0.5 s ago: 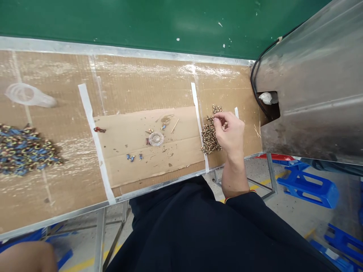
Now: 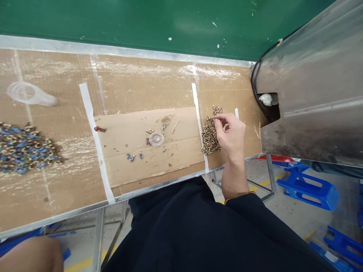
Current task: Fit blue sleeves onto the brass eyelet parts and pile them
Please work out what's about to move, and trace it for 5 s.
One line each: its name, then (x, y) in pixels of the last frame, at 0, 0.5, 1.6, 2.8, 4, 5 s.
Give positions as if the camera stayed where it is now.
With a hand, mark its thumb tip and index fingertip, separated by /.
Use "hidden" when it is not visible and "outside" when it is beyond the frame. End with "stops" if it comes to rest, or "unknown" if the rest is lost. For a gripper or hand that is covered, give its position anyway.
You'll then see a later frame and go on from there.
small blue sleeve: hidden hidden (159, 173) (159, 181) stops
brass eyelet part: hidden (193, 149) (161, 171) (161, 179) (156, 181) (161, 179)
right hand: (217, 120)/(212, 120) (197, 147)/(193, 148) (163, 170)/(163, 163) (166, 179)/(165, 181) (164, 174)/(152, 177) (160, 177)/(156, 184)

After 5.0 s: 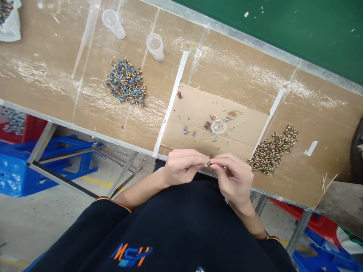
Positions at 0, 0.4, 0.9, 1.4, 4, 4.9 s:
small blue sleeve: (209, 163) (195, 148) hidden hidden hidden hidden
brass eyelet part: (210, 163) (199, 149) hidden hidden hidden hidden
small blue sleeve: (185, 128) (185, 128) (185, 128) hidden (209, 153) (208, 151)
left hand: (207, 164)/(209, 166) (189, 147)/(191, 148) (144, 111)/(141, 126) (182, 127)/(188, 125) (210, 153)/(206, 153) (209, 150)/(203, 150)
right hand: (209, 161)/(204, 165) (214, 156)/(211, 144) (235, 145)/(232, 142) (220, 119)/(220, 111) unknown

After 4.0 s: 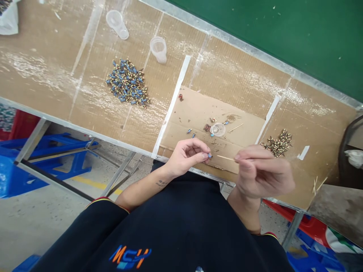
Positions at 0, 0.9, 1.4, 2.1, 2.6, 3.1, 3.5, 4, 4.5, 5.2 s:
small blue sleeve: (210, 156) (208, 153) (207, 154) (205, 163) (204, 162) (204, 159) (207, 159) (207, 157) (210, 157) (212, 160)
brass eyelet part: hidden hidden (273, 139) (252, 154) (246, 154) (240, 155) (235, 156) (215, 159) (214, 157) (214, 160)
left hand: (211, 156)/(206, 156) (211, 153)/(204, 152) (210, 156)/(204, 154) (206, 165)/(203, 164) (206, 164)/(202, 163) (206, 161)/(203, 161) (209, 161)/(205, 161) (209, 160)/(208, 158) (211, 160)/(211, 159) (210, 160)/(210, 162)

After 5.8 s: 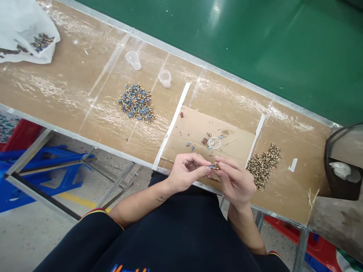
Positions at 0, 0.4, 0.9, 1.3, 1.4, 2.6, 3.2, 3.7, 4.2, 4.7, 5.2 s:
small blue sleeve: (212, 167) (215, 170) (212, 171) (210, 176) (210, 177) (196, 164) (145, 121) hidden hidden hidden hidden
brass eyelet part: (216, 167) (218, 170) (214, 172) (212, 176) (212, 177) (200, 164) (148, 120) hidden hidden hidden hidden
left hand: (213, 170)/(210, 170) (215, 173)/(215, 172) (212, 174)/(215, 173) (209, 176)/(213, 178) (209, 177)/(214, 179) (193, 164)/(194, 167) (141, 121)/(141, 118) (159, 135)/(159, 139) (187, 143)/(189, 145) (181, 141)/(184, 144) (187, 148)/(185, 147)
right hand: (215, 170)/(218, 162) (218, 170)/(215, 168) (212, 170)/(209, 171) (209, 174)/(207, 177) (209, 175)/(207, 178) (206, 202)/(207, 177) unknown

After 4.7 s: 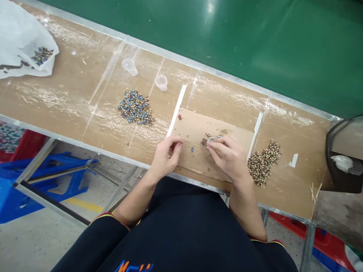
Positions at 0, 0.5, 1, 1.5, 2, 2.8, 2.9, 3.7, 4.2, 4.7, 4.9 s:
small blue sleeve: (186, 148) (184, 150) (171, 150) (181, 150) (198, 159) (204, 170) (204, 170) (202, 171) (200, 169) (193, 164) (195, 166)
wooden toothpick applicator: hidden (213, 143) (213, 143) (214, 142) (213, 150) (212, 171) (212, 171) (208, 172) (216, 144) hidden hidden
left hand: (181, 144)/(184, 145) (187, 150)/(185, 148) (168, 145)/(170, 149) (184, 152)/(185, 144) (197, 161)/(200, 157) (204, 173)/(201, 166) (204, 173)/(201, 166) (204, 173)/(202, 169) (201, 172)/(201, 170) (195, 166)/(195, 166) (197, 168)/(194, 168)
right hand: (209, 146)/(206, 147) (210, 146)/(208, 148) (212, 145)/(209, 147) (215, 140)/(216, 146) (237, 147)/(236, 155) (221, 169)/(222, 176) (219, 169)/(222, 177) (213, 170)/(217, 180) (218, 143)/(218, 144) (280, 144)/(282, 143) (276, 143)/(276, 142)

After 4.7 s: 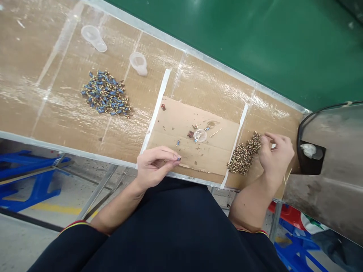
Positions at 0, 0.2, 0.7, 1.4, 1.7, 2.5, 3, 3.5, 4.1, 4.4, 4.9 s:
small blue sleeve: (179, 159) (180, 161) (180, 162) (190, 167) (190, 167) (190, 171) (192, 173) (189, 169) (189, 172) (188, 173) (138, 126)
brass eyelet part: hidden hidden (259, 134) (200, 167) (197, 166) (194, 170) (194, 173) (193, 168) (192, 171) (191, 173) (142, 126)
left hand: (180, 162)/(180, 162) (182, 163)/(179, 164) (183, 164)/(181, 164) (190, 168)/(190, 169) (190, 169)/(191, 171) (191, 172)/(191, 177) (190, 173)/(187, 182) (191, 171)/(189, 170) (190, 173)/(193, 174) (188, 173)/(189, 174) (135, 126)/(139, 124)
right hand: (262, 135)/(263, 134) (259, 134)/(258, 133) (257, 135)/(260, 137) (202, 171)/(198, 175) (201, 168)/(193, 165) (194, 171)/(200, 175) (195, 172)/(200, 180) (195, 170)/(194, 165) (194, 169)/(186, 171) (192, 171)/(186, 173) (207, 163)/(213, 150)

